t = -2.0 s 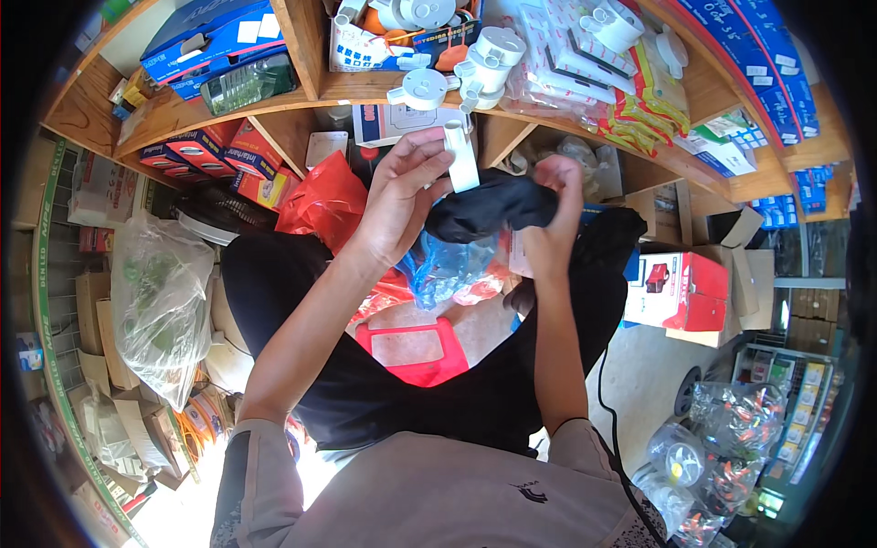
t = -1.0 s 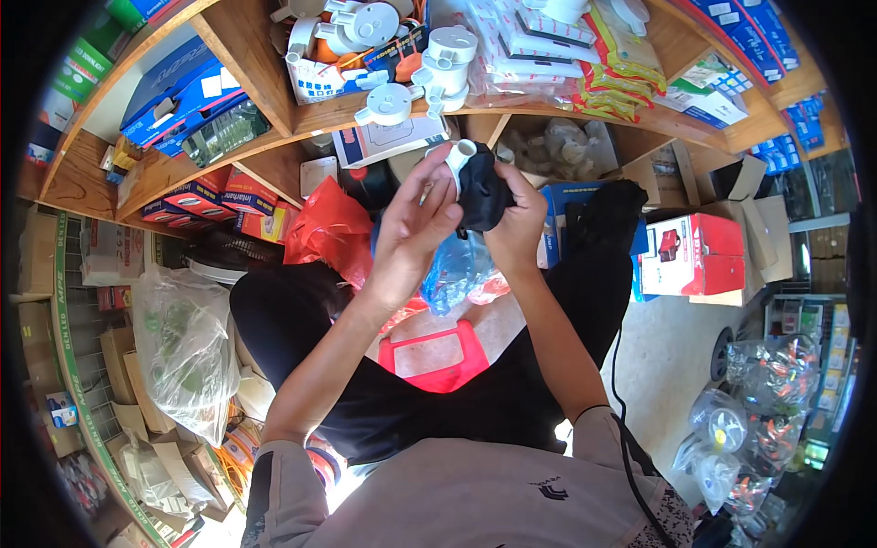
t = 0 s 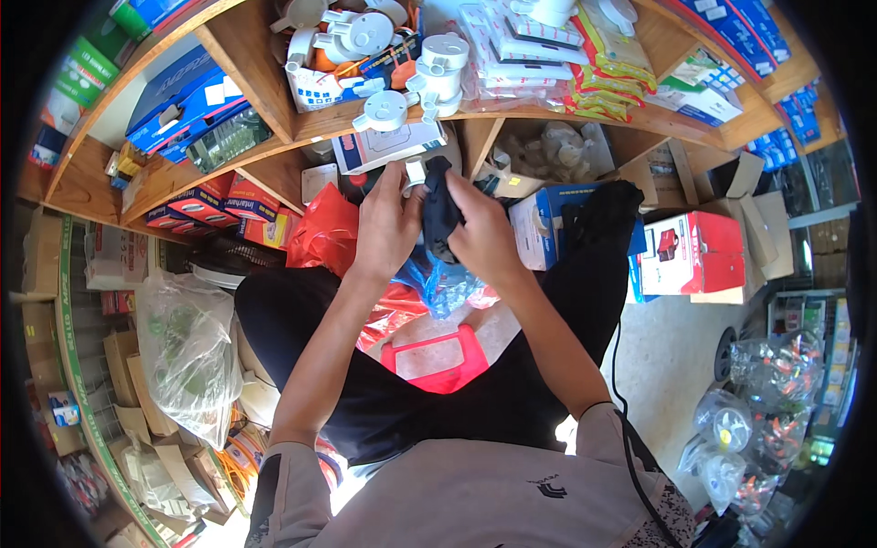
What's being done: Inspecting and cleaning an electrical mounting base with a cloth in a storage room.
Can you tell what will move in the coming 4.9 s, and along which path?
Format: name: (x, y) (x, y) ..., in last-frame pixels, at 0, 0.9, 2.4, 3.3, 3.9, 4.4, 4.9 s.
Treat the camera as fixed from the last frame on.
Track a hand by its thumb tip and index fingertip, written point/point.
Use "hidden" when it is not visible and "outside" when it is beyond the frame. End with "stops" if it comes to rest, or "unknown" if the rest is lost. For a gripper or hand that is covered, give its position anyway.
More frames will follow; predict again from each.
white round junction box: (415, 174) (435, 177) (410, 174) (422, 215) (427, 228) stops
black cloth: (438, 208) (445, 218) (459, 216) (474, 202) (493, 191) (459, 200) (465, 205)
left hand: (429, 192)/(417, 173) (440, 187)/(453, 174) (401, 156)/(423, 146) (411, 171)/(429, 177) (411, 167)/(432, 199) (428, 185)/(423, 180) (417, 168)/(426, 179)
right hand: (455, 209)/(447, 171) (432, 238)/(447, 165) (460, 216)/(464, 190) (471, 189)/(478, 150) (493, 182)/(488, 157) (457, 198)/(458, 170) (462, 209)/(457, 174)

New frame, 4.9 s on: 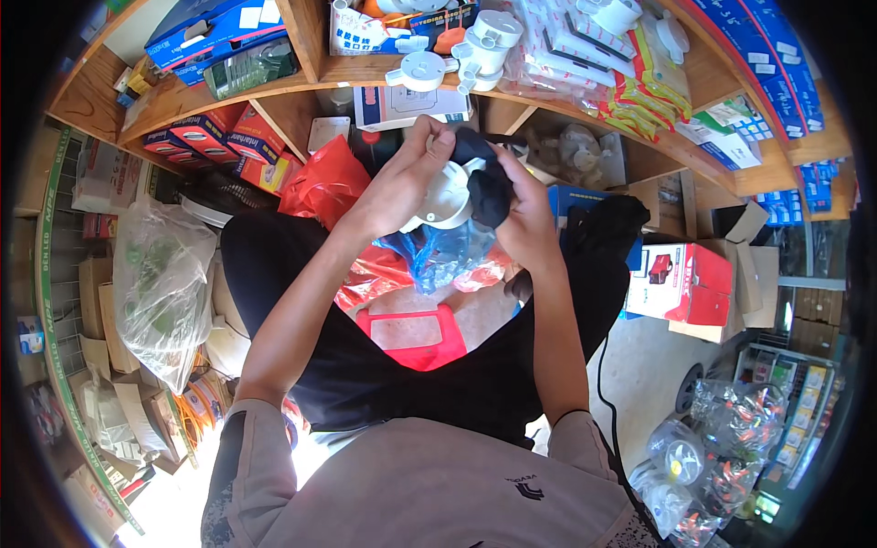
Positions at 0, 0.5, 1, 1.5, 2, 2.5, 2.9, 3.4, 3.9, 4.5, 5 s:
white round junction box: (445, 195) (454, 170) (448, 188) (441, 164) (408, 123) (443, 130) (442, 134) (400, 124) (430, 167) (417, 139) (400, 125)
black cloth: (484, 178) (500, 176) (487, 194) (542, 170) (408, 174) (459, 174) (450, 178) (419, 207) (499, 159) (414, 203) (402, 195)
left hand: (443, 131)/(448, 145) (473, 207)/(474, 136) (464, 163)/(478, 162) (424, 112)/(482, 157) (395, 107)/(447, 113) (443, 126)/(450, 119) (450, 132)/(458, 125) (382, 101)/(423, 115) (417, 112)/(461, 127) (393, 108)/(428, 112) (356, 92)/(375, 81)
right hand: (481, 182)/(482, 146) (488, 175)/(493, 152) (484, 191)/(501, 141) (567, 132)/(565, 110) (420, 244)/(421, 172) (461, 188)/(461, 151) (430, 189)/(473, 145) (410, 207)/(419, 185) (496, 146)/(505, 128) (396, 211)/(414, 193) (393, 213)/(399, 189)

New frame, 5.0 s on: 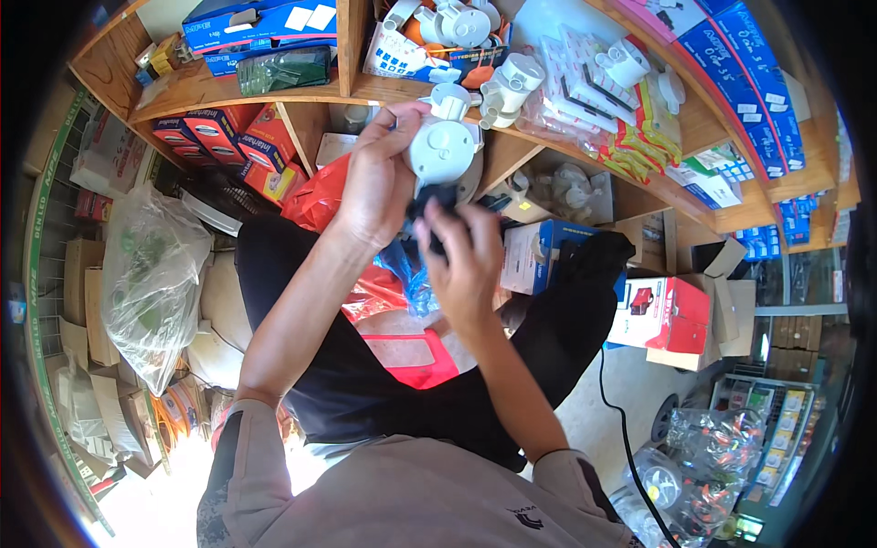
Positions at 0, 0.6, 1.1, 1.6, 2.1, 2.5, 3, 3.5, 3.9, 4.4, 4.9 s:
white round junction box: (444, 149) (431, 137) (461, 174) (453, 209) (456, 212) (454, 236) (469, 228) (475, 204) (455, 171) (449, 238) (468, 223)
black cloth: (433, 214) (477, 165) (490, 193) (485, 207) (483, 199) (483, 231) (486, 229) (495, 224) (487, 196) (469, 229) (481, 221)
left hand: (408, 111)/(425, 104) (412, 108)/(465, 114) (472, 145)/(497, 161) (472, 162)/(496, 178) (469, 151)/(489, 187) (481, 194)/(499, 215) (486, 194)/(491, 216) (488, 199)/(467, 207) (473, 167)/(473, 169) (468, 199)/(490, 212) (473, 199)/(460, 216)
right hand: (422, 230)/(432, 208) (467, 207)/(509, 142) (479, 203)/(504, 167) (477, 230)/(502, 172) (487, 230)/(497, 184) (505, 239)/(494, 209) (489, 233)/(493, 218) (483, 228)/(481, 233) (486, 215)/(479, 207) (484, 248)/(496, 223) (476, 228)/(475, 243)

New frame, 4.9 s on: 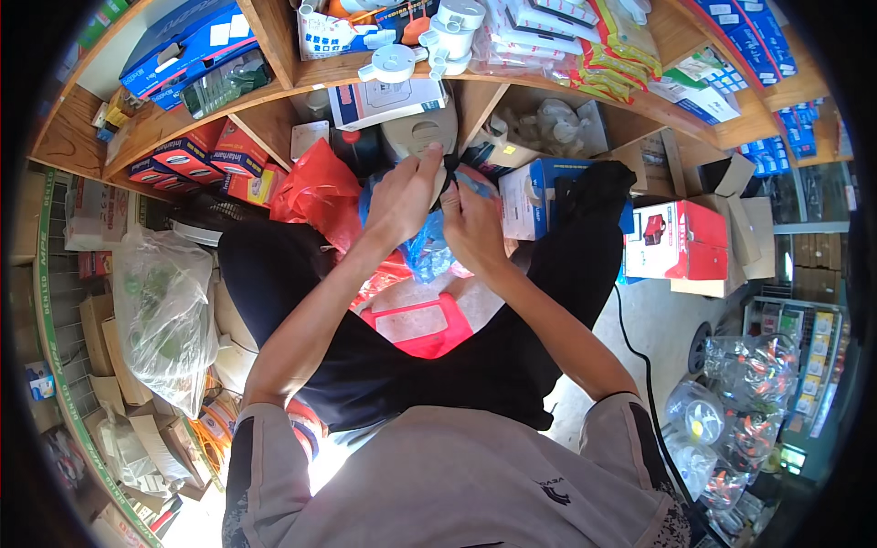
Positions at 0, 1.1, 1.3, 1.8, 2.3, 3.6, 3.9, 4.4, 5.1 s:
white round junction box: (438, 181) (341, 157) (363, 153) (457, 187) (395, 104) (394, 60) stops
black cloth: (449, 175) (520, 158) (501, 168) (494, 193) (441, 313) (426, 300) (423, 328) (438, 315) (445, 307)
left hand: (435, 154)/(430, 175) (296, 122)/(390, 105) (316, 115)/(417, 111) (440, 153)/(465, 162) (415, 98)/(397, 95) (397, 93)/(377, 82) (403, 226)/(403, 223) (424, 258)/(431, 249) (422, 263)/(418, 250)
right hand: (445, 184)/(451, 199) (560, 163)/(516, 176) (539, 173)/(505, 170) (485, 196)/(488, 173) (470, 275)/(446, 255) (432, 301)/(434, 290) (437, 337)/(441, 334) (454, 325)/(453, 322) (457, 323)/(452, 322)

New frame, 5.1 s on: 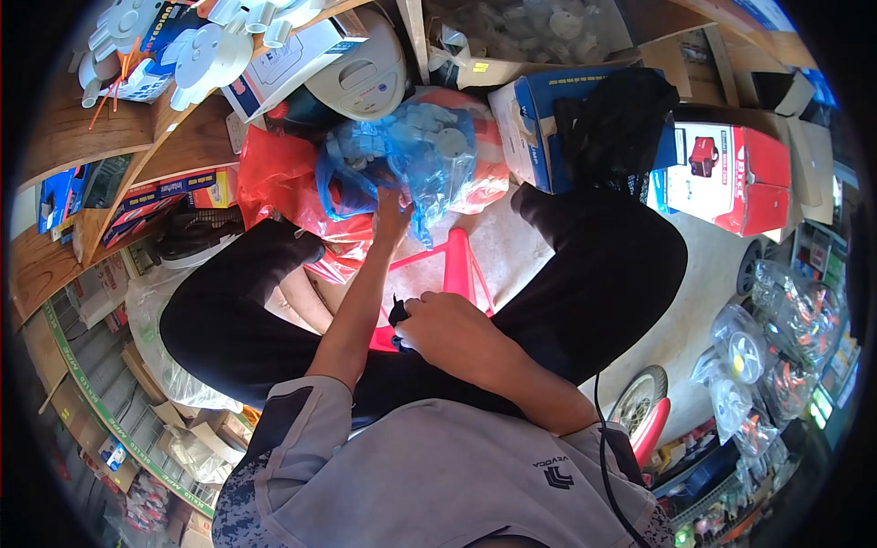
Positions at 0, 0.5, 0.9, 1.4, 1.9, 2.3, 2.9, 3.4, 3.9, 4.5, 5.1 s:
black cloth: (399, 319) (386, 319) (393, 299) (364, 302) (336, 316) (284, 239) (317, 222) (308, 204) (364, 165) (262, 325) (340, 150)
white round junction box: hidden hidden hidden (403, 228) (322, 173) (207, 210) (192, 205) (205, 149) (222, 178) (206, 194) (229, 183)
left hand: (402, 210)/(395, 196) (404, 224)/(404, 214) (422, 216)/(415, 204) (414, 219)/(406, 216) (314, 173)/(302, 167) (182, 211)/(211, 153) (167, 196)/(173, 164) (181, 163)/(191, 141) (190, 186)/(208, 139) (175, 206)/(199, 127) (204, 220)/(240, 118)
right hand: (414, 338)/(409, 335) (413, 336)/(406, 331) (409, 323)/(398, 314) (383, 321)/(371, 304) (337, 310)/(335, 292) (250, 193)/(272, 160) (323, 231)/(338, 180) (361, 161)/(316, 145) (356, 112)/(349, 61) (286, 338)/(219, 294) (316, 155)/(319, 81)

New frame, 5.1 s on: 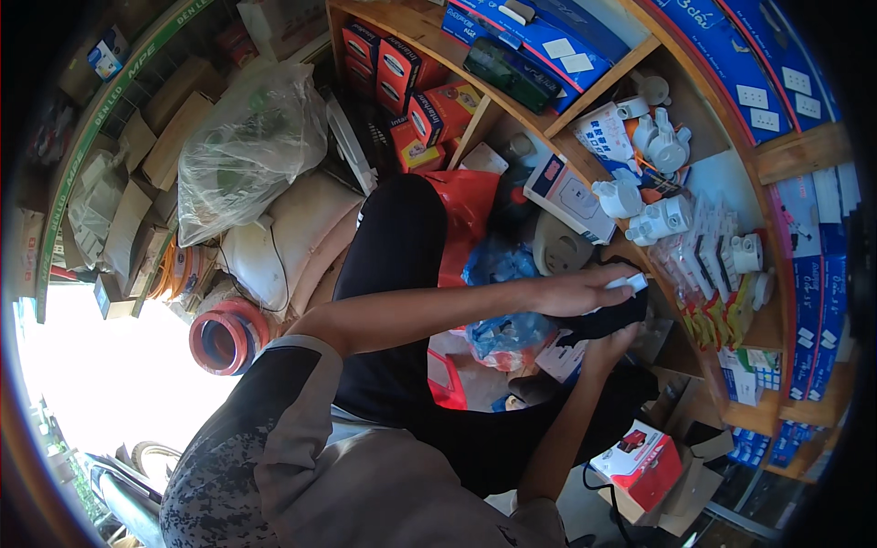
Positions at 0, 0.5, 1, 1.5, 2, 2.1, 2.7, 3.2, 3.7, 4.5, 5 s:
black cloth: (608, 310) (597, 328) (639, 331) (582, 283) (585, 294) (586, 296) (588, 319) (608, 312) (599, 317) (606, 321) (607, 321)
white round junction box: (623, 285) (614, 300) (585, 251) (602, 250) (591, 255) (596, 253) (605, 273) (607, 278) (600, 286) (612, 292) (623, 276)
left hand: (632, 292)/(639, 278) (626, 317)/(627, 288) (596, 218)/(604, 247) (610, 228)/(608, 241) (601, 231)/(610, 245) (609, 230)/(611, 246) (619, 251)/(612, 262) (617, 259)/(612, 272) (617, 268)/(607, 296) (613, 290)/(614, 285) (611, 256)/(621, 255)
right hand: (609, 303)/(631, 287) (611, 306)/(608, 302) (633, 325)/(650, 309) (566, 302)/(577, 282) (566, 299)/(590, 280) (567, 300)/(590, 284) (574, 313)/(612, 293) (586, 308)/(621, 293) (601, 305)/(616, 291) (613, 312)/(633, 300) (609, 310)/(626, 289)

